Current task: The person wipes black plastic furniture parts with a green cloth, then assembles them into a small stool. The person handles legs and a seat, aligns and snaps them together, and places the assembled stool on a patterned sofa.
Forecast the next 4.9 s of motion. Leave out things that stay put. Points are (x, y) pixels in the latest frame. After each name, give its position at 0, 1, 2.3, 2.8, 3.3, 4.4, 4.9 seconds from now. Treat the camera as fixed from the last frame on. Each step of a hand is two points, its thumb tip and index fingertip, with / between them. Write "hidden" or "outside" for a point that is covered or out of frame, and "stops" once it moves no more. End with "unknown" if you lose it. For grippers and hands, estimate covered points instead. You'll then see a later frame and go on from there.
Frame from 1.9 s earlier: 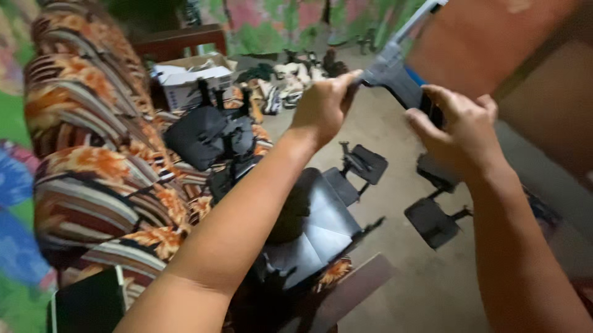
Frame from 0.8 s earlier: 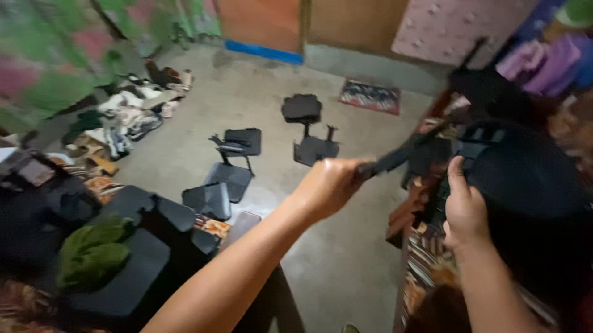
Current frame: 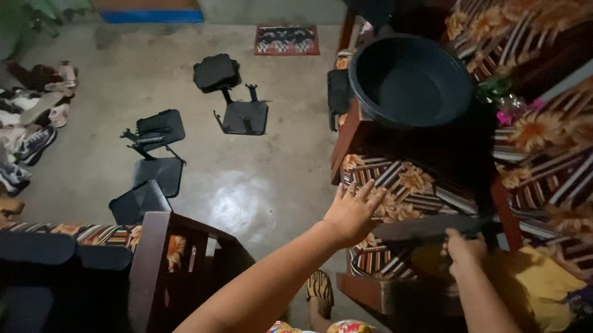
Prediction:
green cloth: outside outside outside outside outside (115, 191) (68, 199)
black plastic stool leg: (474, 228) (247, 216) outside outside (110, 325) (94, 263) (92, 226)
left hand: (377, 226)/(384, 189) (230, 209)/(253, 195) outside outside (51, 310)/(61, 297) (71, 235)/(80, 227) (78, 198)/(80, 184)
right hand: (450, 234)/(477, 236) (270, 242)/(255, 207) outside outside outside (113, 139)/(88, 153) (55, 182)/(57, 177)

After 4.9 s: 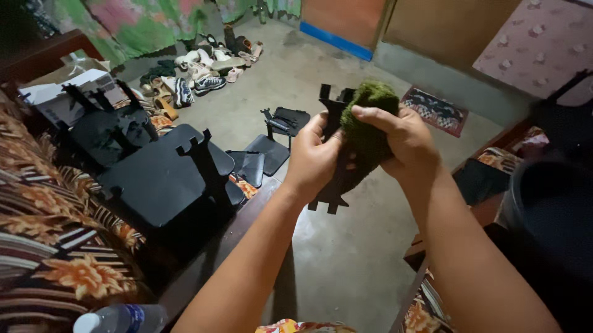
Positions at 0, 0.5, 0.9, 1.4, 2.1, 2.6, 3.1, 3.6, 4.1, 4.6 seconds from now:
green cloth: (369, 125) (374, 118) (358, 112) (341, 144) (341, 161) (335, 162) (326, 168) (334, 165) (329, 175) (335, 180)
black plastic stool leg: (334, 150) (325, 160) (333, 165) (328, 180) (322, 185) (324, 180) (323, 176) (321, 169) (324, 171) (326, 173)
left hand: (347, 127)/(350, 119) (332, 123)/(343, 128) (334, 127)/(353, 149) (317, 122)/(350, 145) (311, 133)/(344, 161) (305, 130)/(346, 165) (302, 126)/(345, 162) (299, 121)/(345, 154) (294, 121)/(342, 146) (295, 125)/(345, 151)
right hand: (361, 110)/(359, 107) (391, 89)/(373, 87) (362, 90)/(352, 114) (346, 147)/(346, 139) (353, 157)/(345, 150) (346, 168)/(344, 153) (339, 181)/(332, 175) (350, 176)/(345, 166) (340, 180)/(333, 174) (348, 170)/(340, 175)

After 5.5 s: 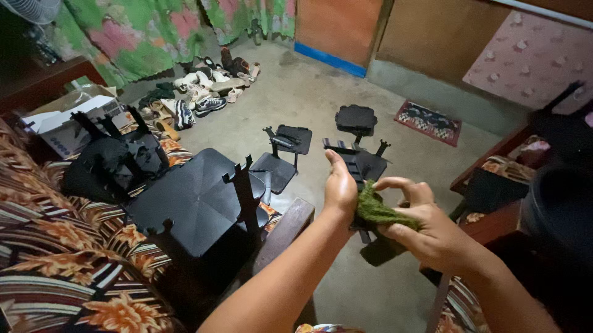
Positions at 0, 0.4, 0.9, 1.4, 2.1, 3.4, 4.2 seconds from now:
green cloth: (380, 217) (394, 214) (384, 209) (385, 205) (403, 200) (403, 201) (357, 185)
black plastic stool leg: (357, 190) (352, 185) (347, 157) (344, 148) (334, 144) (349, 166) (352, 165)
left hand: (326, 151)/(361, 164) (316, 145)/(344, 153) (317, 126)/(342, 130) (312, 122)/(336, 125) (300, 121)/(321, 115) (336, 149)/(350, 154) (336, 148)/(367, 153)
right hand: (394, 228)/(381, 226) (401, 219)/(392, 216) (392, 222)/(382, 218) (388, 208)/(375, 204) (438, 172)/(415, 167) (410, 213)/(414, 177) (370, 201)/(358, 174)

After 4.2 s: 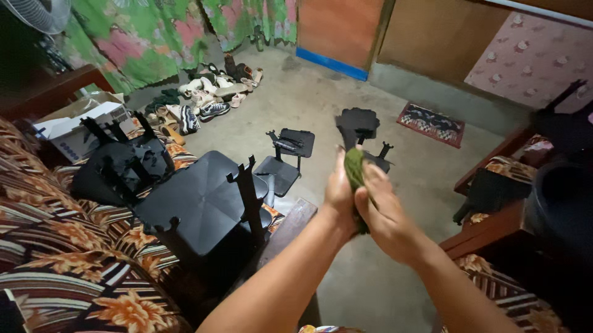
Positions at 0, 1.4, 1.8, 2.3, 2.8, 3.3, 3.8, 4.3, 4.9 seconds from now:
green cloth: (355, 180) (311, 212) (353, 234) (288, 174) (282, 140) (282, 123) (257, 133) (271, 141) (271, 149)
black plastic stool leg: (350, 162) hidden (274, 212) (267, 130) (248, 114) (247, 99) (203, 100) (180, 126) (186, 129)
left hand: (334, 146)/(365, 151) (292, 200)/(305, 196) (237, 195)/(255, 193) (234, 147)/(228, 147) (210, 138)/(189, 128) (217, 114)/(215, 107) (184, 104)/(176, 105) (168, 121)/(171, 112) (174, 122)/(178, 115)
right hand: (367, 195)/(356, 170) (327, 231)/(319, 212) (336, 238)/(340, 203) (292, 138)/(290, 134) (274, 95)/(276, 98) (274, 87)/(276, 95) (240, 100)/(240, 107) (247, 128)/(247, 130) (248, 139)/(247, 142)

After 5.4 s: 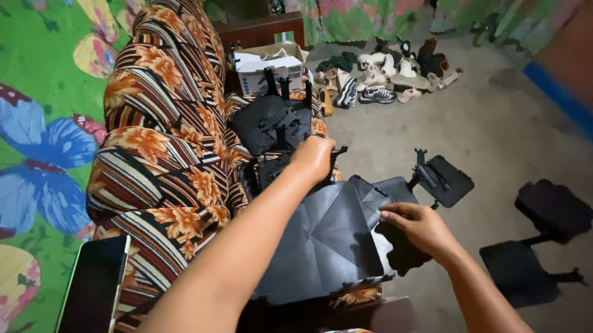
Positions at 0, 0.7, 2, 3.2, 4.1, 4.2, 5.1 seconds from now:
green cloth: (403, 246) (467, 281) outside outside outside outside hidden
left hand: (323, 155)/(331, 151) (388, 178)/(391, 141) outside outside outside outside outside
right hand: (384, 214)/(382, 212) (500, 241)/(477, 242) unknown

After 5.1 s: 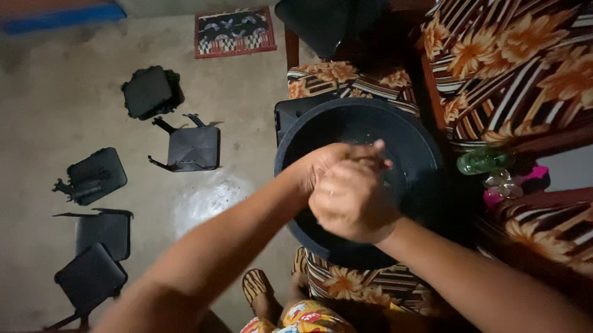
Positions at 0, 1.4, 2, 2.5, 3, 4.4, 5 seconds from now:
green cloth: hidden (341, 159) (359, 221) (395, 278) (461, 289) outside outside
black plastic seat panel: hidden hidden outside outside (483, 330) hidden hidden
left hand: (374, 145)/(379, 166) (348, 122)/(357, 136) (336, 175)/(337, 161) (353, 241)/(356, 243) (397, 254)/(390, 256) outside outside
right hand: (314, 205)/(321, 203) (332, 202)/(325, 190) (358, 234)/(363, 205) (397, 277)/(412, 263) (466, 290)/(479, 281) outside outside

